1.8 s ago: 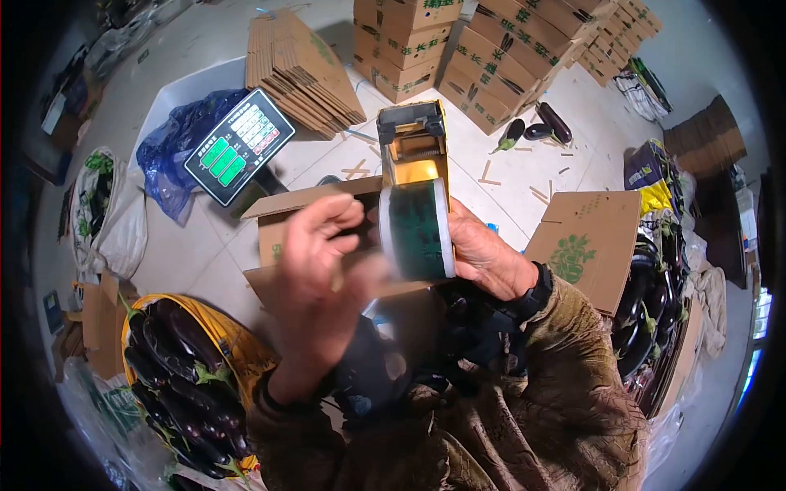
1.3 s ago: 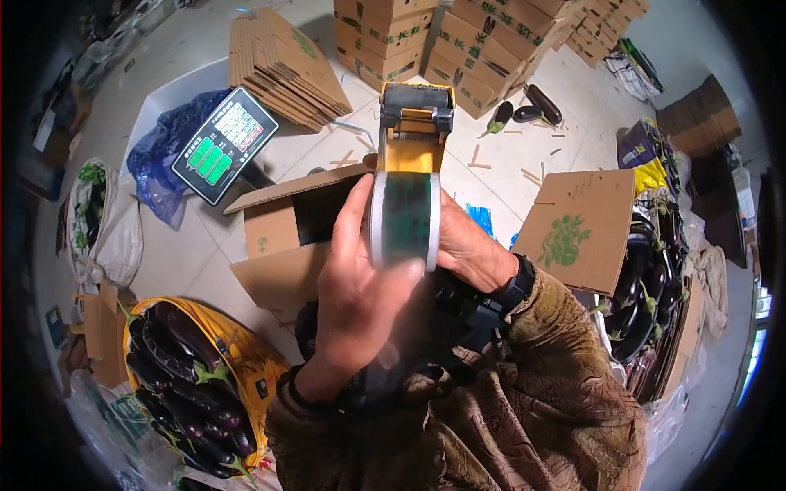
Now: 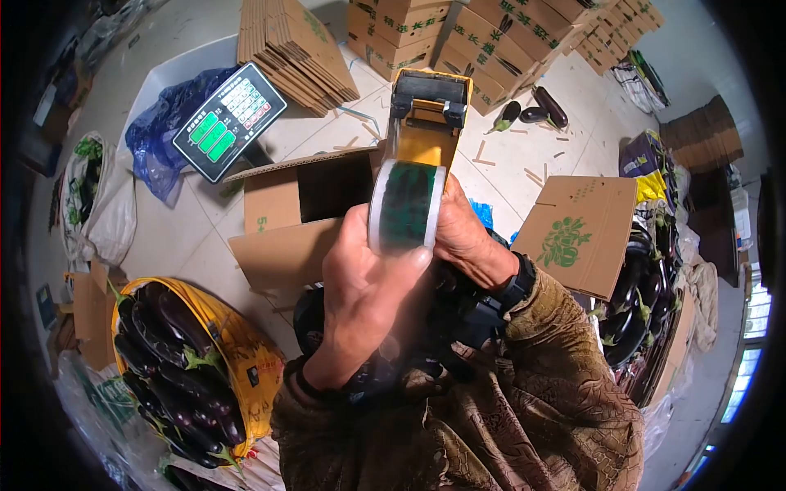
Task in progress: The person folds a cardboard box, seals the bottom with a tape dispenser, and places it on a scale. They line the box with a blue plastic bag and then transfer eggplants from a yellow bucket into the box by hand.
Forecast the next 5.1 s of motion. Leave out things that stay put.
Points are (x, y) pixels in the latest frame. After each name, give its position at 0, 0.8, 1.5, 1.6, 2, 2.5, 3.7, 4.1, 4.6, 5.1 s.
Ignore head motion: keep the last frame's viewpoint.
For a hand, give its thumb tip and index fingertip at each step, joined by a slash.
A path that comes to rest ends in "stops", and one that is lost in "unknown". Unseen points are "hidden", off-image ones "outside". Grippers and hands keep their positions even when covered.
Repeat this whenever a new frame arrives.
yellow tape dispenser: (418, 162) (414, 163) (403, 166) (403, 166) (395, 163) (386, 165) (414, 165) (420, 167) (430, 165) (424, 167)
left hand: (420, 247)/(401, 208) (411, 249)/(398, 203) (354, 251)/(355, 230) (354, 253)/(358, 234) (344, 241)/(352, 232) (330, 234)/(325, 223) (310, 462)/(318, 464) (420, 262)/(409, 208) (416, 258)/(419, 222) (401, 256)/(407, 229)
right hand: (396, 195)/(390, 171) (394, 192)/(388, 179) (394, 197)/(381, 184) (396, 197)/(384, 186) (392, 197)/(383, 183) (387, 197)/(376, 181) (405, 170)/(365, 164) (408, 177)/(367, 169) (409, 187)/(373, 162) (402, 194)/(370, 164)

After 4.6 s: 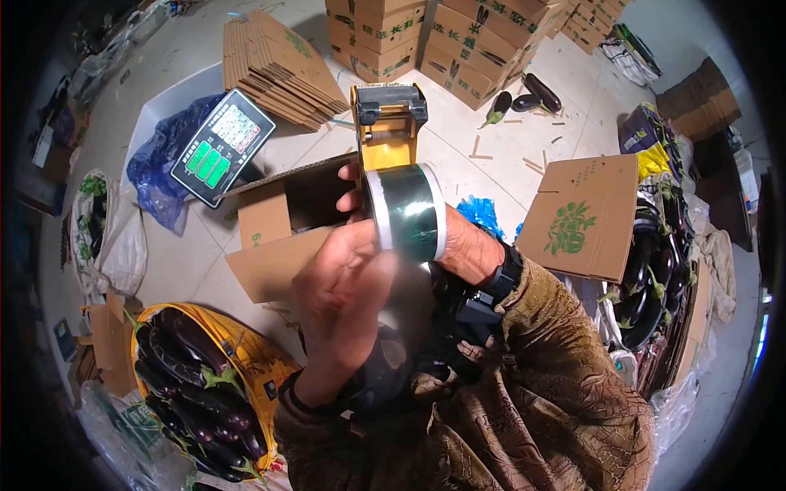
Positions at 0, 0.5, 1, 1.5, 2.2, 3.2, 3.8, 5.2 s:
yellow tape dispenser: (397, 169) (392, 172) (383, 174) (376, 179) (410, 142) (336, 157) (337, 159) (324, 162)
brown cardboard box: (319, 226) (319, 226) (319, 226) (319, 226) (328, 226) (333, 233) stops
left hand: (385, 263)/(389, 227) (373, 262)/(380, 235) (367, 262)/(373, 244) (324, 249)/(327, 236) (294, 219)/(286, 212) (312, 234)/(315, 214) (302, 217)/(306, 204) (276, 219)/(275, 199)
right hand: (380, 194)/(348, 173) (375, 201)/(346, 176) (368, 211)/(344, 184) (364, 197)/(342, 190) (394, 161)/(377, 147) (346, 185)/(338, 181) (345, 186)/(337, 185) (333, 192)/(330, 148)

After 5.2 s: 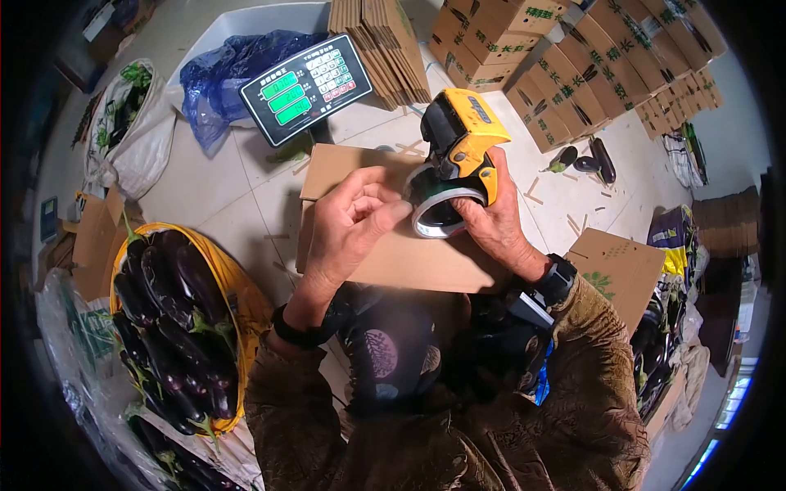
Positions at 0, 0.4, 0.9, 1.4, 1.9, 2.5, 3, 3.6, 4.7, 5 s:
yellow tape dispenser: (457, 160) (459, 161) (456, 158) (436, 157) (412, 156) (415, 165) (426, 164) (425, 160) (443, 171) (426, 175)
left hand: (391, 198)/(387, 172) (386, 202)/(395, 190) (382, 186)/(380, 178) (376, 191)/(378, 185) (344, 185)/(357, 174) (356, 197)/(363, 194) (365, 192)/(368, 195) (406, 218)/(384, 204) (384, 231)/(372, 228) (354, 207)/(342, 207)
right hand: (453, 193)/(469, 149) (454, 195)/(470, 155) (446, 192)/(465, 149) (441, 189)/(458, 143) (423, 198)/(443, 147) (416, 193)/(449, 151) (437, 175)/(460, 154) (441, 182)/(457, 147) (454, 223)/(484, 151) (446, 234)/(478, 153)

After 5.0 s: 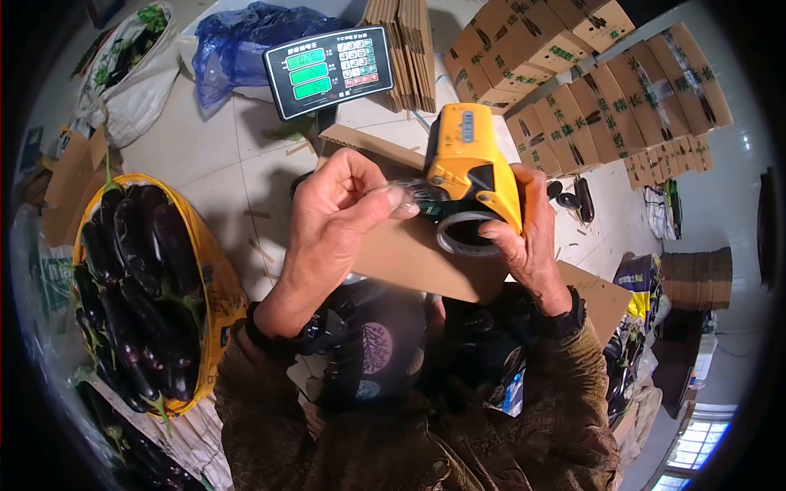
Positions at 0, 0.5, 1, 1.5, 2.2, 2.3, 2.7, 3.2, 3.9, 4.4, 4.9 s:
yellow tape dispenser: (472, 178) (486, 183) (475, 171) (453, 171) (443, 157) (433, 152) (427, 158) (444, 164) (489, 182) (509, 188) (489, 194)
left hand: (397, 193)/(384, 190) (407, 188)/(394, 185) (384, 174)/(381, 159) (382, 175)/(381, 167) (373, 157)/(376, 141) (365, 149)/(364, 135) (362, 166)/(358, 156) (373, 161)/(373, 149) (370, 159)/(361, 161) (363, 155)/(357, 159) (334, 142)/(330, 145)
right hand: (481, 236)/(510, 168) (506, 234)/(520, 175) (483, 213)/(515, 162) (459, 204)/(491, 162) (443, 188)/(479, 151) (435, 186)/(472, 148) (435, 195)/(468, 149) (451, 204)/(483, 160) (498, 231)/(520, 174) (525, 235)/(542, 180) (496, 245)/(524, 187)

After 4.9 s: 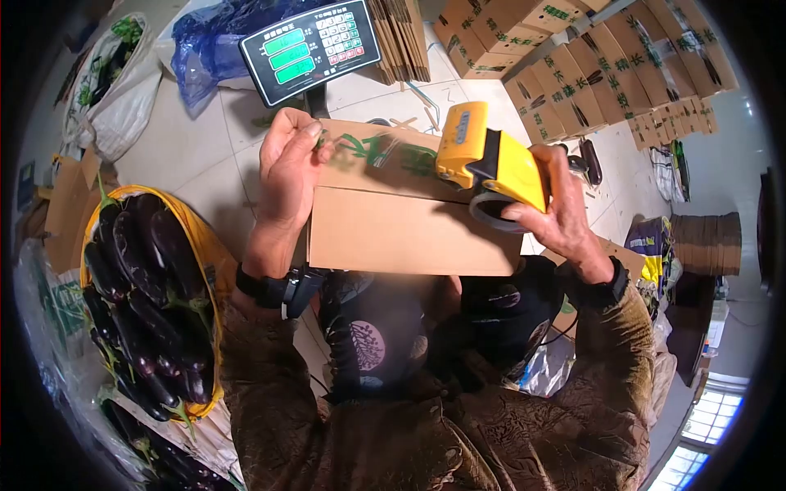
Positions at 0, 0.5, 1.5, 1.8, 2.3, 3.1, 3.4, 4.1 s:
yellow tape dispenser: (491, 164) (469, 167) (463, 162) (457, 163) (439, 170) (389, 152) (380, 159) (360, 165)
left hand: (316, 125)/(313, 128) (311, 118)/(312, 118) (305, 121)/(308, 123) (297, 128)/(294, 131) (291, 151)/(288, 154) (262, 165)/(260, 169) (225, 164)/(223, 169) (266, 181)/(264, 184)
right hand: (503, 220)/(530, 154) (482, 217)/(509, 156) (477, 209)/(503, 151) (473, 212)/(498, 150) (455, 221)/(483, 150) (402, 201)/(434, 137) (398, 213)/(425, 139) (365, 213)/(394, 144)

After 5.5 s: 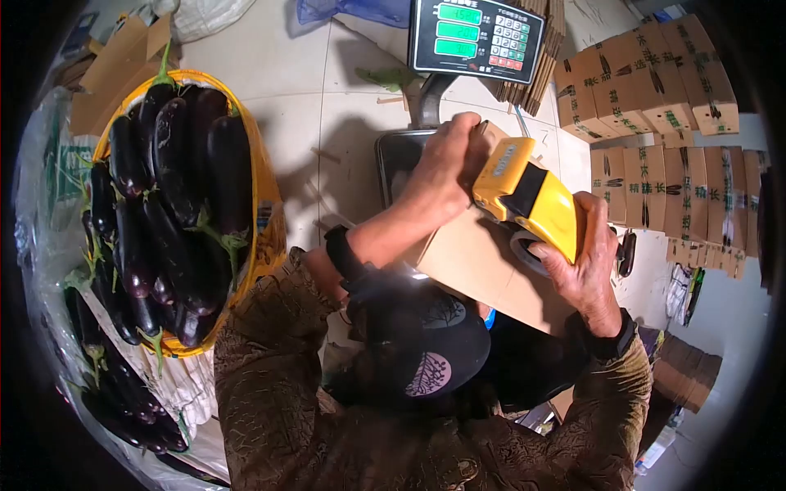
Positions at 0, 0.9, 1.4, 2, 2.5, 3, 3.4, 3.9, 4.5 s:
yellow tape dispenser: (528, 203) (613, 295) (603, 292) (609, 295) (602, 298) (587, 312) (579, 294) (529, 272) (539, 282)
brown cardboard box: (494, 237) (503, 238) (512, 246) (503, 239) (503, 241) (507, 241) (508, 244) (516, 249) (526, 251)
left hand: (482, 161)/(474, 126) (498, 157)/(491, 117) (528, 169)/(541, 134) (564, 205)/(564, 183) (558, 208)/(565, 182) (557, 213)/(564, 184) (553, 208)/(560, 176) (551, 205)/(557, 172) (567, 214)/(560, 172)
right hand: (529, 248)/(573, 200) (608, 329)/(633, 291) (598, 320)/(619, 290) (600, 327)/(624, 294) (596, 328)/(616, 296) (581, 329)/(598, 309) (585, 311)/(597, 294) (534, 276)/(530, 274) (538, 282)/(540, 288)

